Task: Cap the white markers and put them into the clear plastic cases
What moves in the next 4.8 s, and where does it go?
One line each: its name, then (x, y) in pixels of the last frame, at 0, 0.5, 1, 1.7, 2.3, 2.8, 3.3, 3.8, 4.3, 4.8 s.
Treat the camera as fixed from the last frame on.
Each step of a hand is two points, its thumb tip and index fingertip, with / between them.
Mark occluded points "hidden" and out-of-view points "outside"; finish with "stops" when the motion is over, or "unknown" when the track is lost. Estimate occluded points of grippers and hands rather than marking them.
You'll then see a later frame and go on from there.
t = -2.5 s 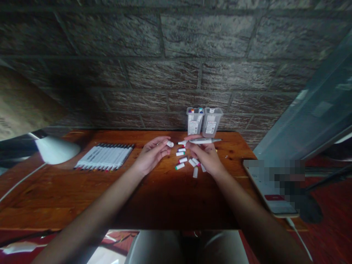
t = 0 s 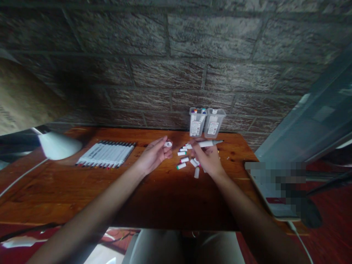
white dual-tip marker: (205, 144) (201, 149) stops
right hand: (190, 141)/(189, 146) (186, 145)/(184, 147) (184, 148)/(181, 149) stops

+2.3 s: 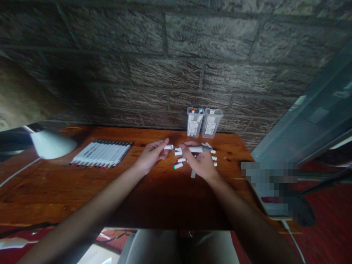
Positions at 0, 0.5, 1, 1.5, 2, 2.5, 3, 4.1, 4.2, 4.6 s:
white dual-tip marker: (196, 149) (196, 148) (197, 149) (197, 149) (196, 150) (196, 150) (196, 149) (212, 138) (211, 140) (205, 142)
left hand: (170, 141)/(167, 150) (170, 140)/(167, 149) (170, 140)/(167, 148) (170, 140)/(167, 148) (169, 140)/(167, 147) (169, 140)/(168, 147) (170, 141)/(169, 149) (169, 140)/(166, 149) (168, 140)/(167, 148) (173, 151)/(177, 145)
right hand: (181, 146)/(179, 148) (182, 145)/(180, 147) (181, 146)/(180, 148) (181, 146)/(180, 149) (180, 147)/(178, 149) (181, 147)/(180, 148) (183, 146)/(181, 146) (201, 135)/(198, 134) (201, 135)/(199, 134) (194, 138)/(193, 136)

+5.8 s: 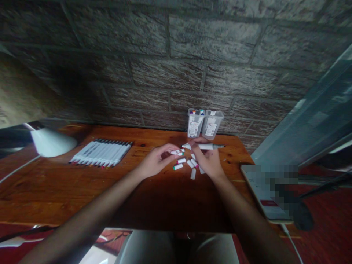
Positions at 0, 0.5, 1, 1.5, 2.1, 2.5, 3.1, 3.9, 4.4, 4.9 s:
white dual-tip marker: (205, 147) (203, 148) (199, 152) (192, 156) (193, 156) (194, 157) (199, 151) (198, 157) (195, 159) (196, 154)
white marker cap: (175, 152) (173, 152) (172, 151) (170, 150) (173, 152) (175, 154) (166, 146) (169, 149) (171, 152) (165, 146)
left hand: (178, 156)/(179, 152) (176, 156)/(176, 152) (174, 155)/(175, 152) (172, 153)/(174, 151) (174, 156)/(179, 153) (176, 157)/(181, 154) (169, 148)/(171, 144) (170, 152)/(175, 150) (172, 153)/(176, 150) (166, 149)/(170, 145)
right hand: (191, 142)/(190, 145) (189, 145)/(188, 149) (186, 148)/(184, 153) (180, 155)/(177, 154) (181, 155)/(178, 157) (183, 155)/(181, 157) (188, 151)/(186, 155) (184, 153)/(182, 156) (180, 155)/(175, 154) (184, 152)/(183, 159)

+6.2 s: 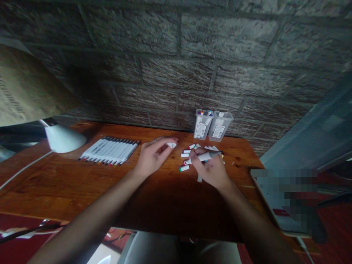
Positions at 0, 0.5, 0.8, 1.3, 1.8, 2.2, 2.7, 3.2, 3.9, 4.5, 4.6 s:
white dual-tip marker: (203, 157) (203, 158) (201, 159) (197, 162) (193, 163) (192, 164) (191, 164) (192, 164) (199, 156) stops
white marker cap: (172, 145) (176, 150) (177, 151) (178, 152) (179, 152) (180, 154) (180, 153) (180, 152) (179, 149) stops
left hand: (174, 147)/(177, 144) (177, 152)/(181, 150) (179, 153)/(182, 150) (179, 154)/(182, 151) (179, 154)/(183, 152) (181, 156)/(184, 152) (180, 156)/(185, 153) (180, 155)/(184, 152) stops
right hand: (191, 153)/(193, 164) (188, 155)/(189, 165) (187, 157)/(189, 166) (184, 159)/(187, 168) (181, 163)/(182, 169) (181, 164)/(183, 171) (180, 164)/(181, 171) (180, 164)/(182, 170) (186, 156)/(190, 165) stops

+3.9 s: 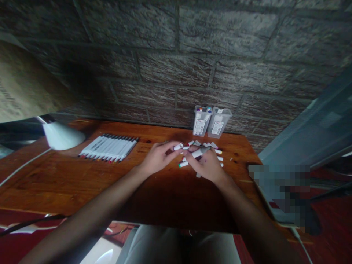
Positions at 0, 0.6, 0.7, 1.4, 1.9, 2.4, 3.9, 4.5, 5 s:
white dual-tip marker: (197, 153) (197, 154) (195, 154) (194, 155) (193, 156) (191, 159) (195, 156) stops
right hand: (185, 154)/(188, 163) (185, 154)/(188, 164) (185, 155)/(188, 164) (184, 156)/(185, 163) (183, 157)/(184, 163) (181, 160)/(181, 164) (184, 156)/(187, 163) stops

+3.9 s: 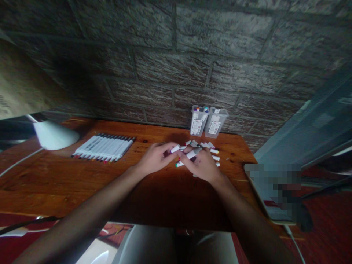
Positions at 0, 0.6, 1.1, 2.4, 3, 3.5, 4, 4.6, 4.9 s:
white dual-tip marker: (191, 154) (191, 155) (190, 155) (190, 155) (200, 148) (210, 145) (204, 148) (205, 145) (208, 144)
left hand: (178, 154)/(179, 151) (178, 154)/(179, 151) (178, 154)/(179, 151) (178, 154)/(179, 151) (179, 154)/(180, 151) (178, 152)/(176, 147) (179, 153)/(179, 149) (175, 148)/(178, 142) (174, 149)/(177, 141)
right hand: (180, 155)/(183, 162) (180, 156)/(181, 162) (180, 156)/(182, 162) (180, 156)/(181, 161) (188, 147)/(188, 155) (198, 138)/(195, 142) (191, 144)/(189, 147) (193, 143)/(192, 140) (195, 141)/(193, 139)

